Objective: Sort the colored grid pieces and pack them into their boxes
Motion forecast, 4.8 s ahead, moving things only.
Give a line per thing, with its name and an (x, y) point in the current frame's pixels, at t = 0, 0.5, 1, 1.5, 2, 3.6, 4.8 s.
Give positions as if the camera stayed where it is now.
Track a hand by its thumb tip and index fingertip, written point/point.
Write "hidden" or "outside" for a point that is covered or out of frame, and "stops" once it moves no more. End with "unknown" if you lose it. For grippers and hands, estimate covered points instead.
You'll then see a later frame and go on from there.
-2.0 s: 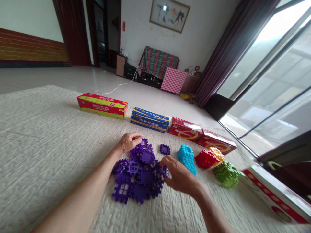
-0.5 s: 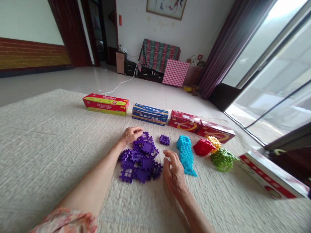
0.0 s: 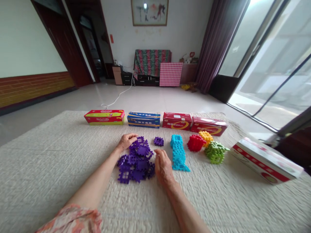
solid purple square piece: (142, 150) (142, 150) (142, 150) (141, 147) (140, 148) (160, 140) (160, 140)
left hand: (138, 138)/(138, 137) (140, 147)/(143, 142) (143, 151)/(148, 148) (142, 143)/(144, 145) (139, 152)/(145, 144) (153, 140)/(157, 131) (161, 142)/(163, 139)

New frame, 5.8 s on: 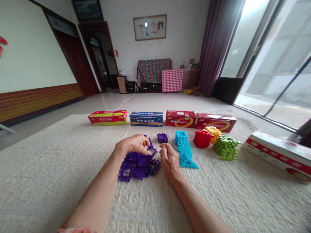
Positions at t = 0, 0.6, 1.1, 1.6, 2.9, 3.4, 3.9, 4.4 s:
solid purple square piece: (143, 160) (146, 156) (145, 147) (146, 143) (150, 139) (162, 135) stops
left hand: (146, 153)/(150, 148) (147, 158)/(149, 152) (145, 145)/(149, 144) (145, 147)/(147, 144) (149, 144)/(153, 137) (160, 138)/(165, 133) (160, 141)/(165, 133) (157, 139)/(164, 129)
right hand: (164, 147)/(159, 146) (162, 148)/(158, 150) (161, 149)/(157, 152) stops

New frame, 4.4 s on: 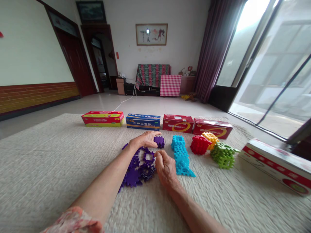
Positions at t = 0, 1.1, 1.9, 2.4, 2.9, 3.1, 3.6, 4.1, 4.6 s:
purple lattice square piece: hidden (137, 143) (137, 143) (139, 144) (138, 142) (139, 144) (141, 145) (142, 144) (159, 137)

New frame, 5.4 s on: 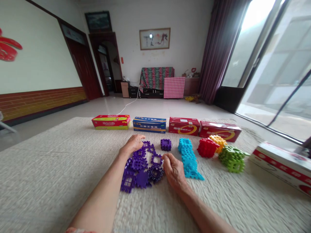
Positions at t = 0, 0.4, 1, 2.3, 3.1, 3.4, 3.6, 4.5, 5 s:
purple window grid piece: (145, 145) (146, 144) (146, 141) (167, 139) stops
left hand: (141, 143)/(146, 138) (146, 147)/(150, 141) (147, 144)/(149, 142) (163, 143)/(171, 138) (165, 146)/(171, 137) (164, 145)/(171, 136) (165, 146)/(172, 134) (151, 153)/(156, 149) (153, 155)/(157, 153)
right hand: (165, 156)/(161, 161) (165, 156)/(162, 161) (165, 156)/(161, 161) (172, 154)/(167, 160) (170, 154)/(166, 160) (170, 154)/(165, 160) (169, 154)/(165, 160) (172, 172)/(170, 175) (173, 170)/(170, 173)

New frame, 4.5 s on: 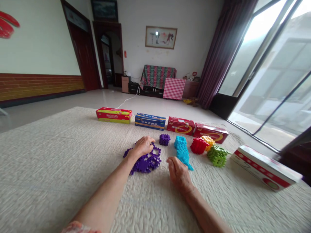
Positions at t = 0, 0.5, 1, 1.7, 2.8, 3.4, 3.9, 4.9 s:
purple open square frame: (155, 151) (155, 151) (154, 151) (153, 150) (165, 134) stops
left hand: (151, 145)/(155, 143) (153, 148)/(156, 146) (151, 144)/(154, 144) (151, 153)/(156, 148) (163, 137)/(167, 133) (168, 142)/(172, 132) (153, 135)/(153, 136) (153, 167)/(158, 161)

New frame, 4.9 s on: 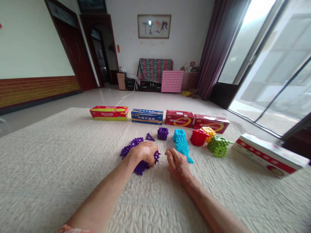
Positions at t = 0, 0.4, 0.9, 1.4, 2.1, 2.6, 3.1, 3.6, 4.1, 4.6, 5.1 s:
purple open square frame: (155, 156) (148, 145) (154, 145) (154, 144) (153, 143) (153, 143) (153, 143) (155, 141) (156, 148) (156, 148) (163, 129)
purple window grid piece: (151, 162) (145, 153) stops
left hand: (151, 164)/(156, 157) (146, 149)/(151, 143) (153, 142)/(154, 143) (153, 144)/(155, 142) (148, 140)/(152, 143) (150, 136)/(149, 143) (152, 145)/(155, 142) (150, 142)/(154, 143) (153, 142)/(157, 143) (154, 152)/(159, 147) (157, 134)/(163, 128)

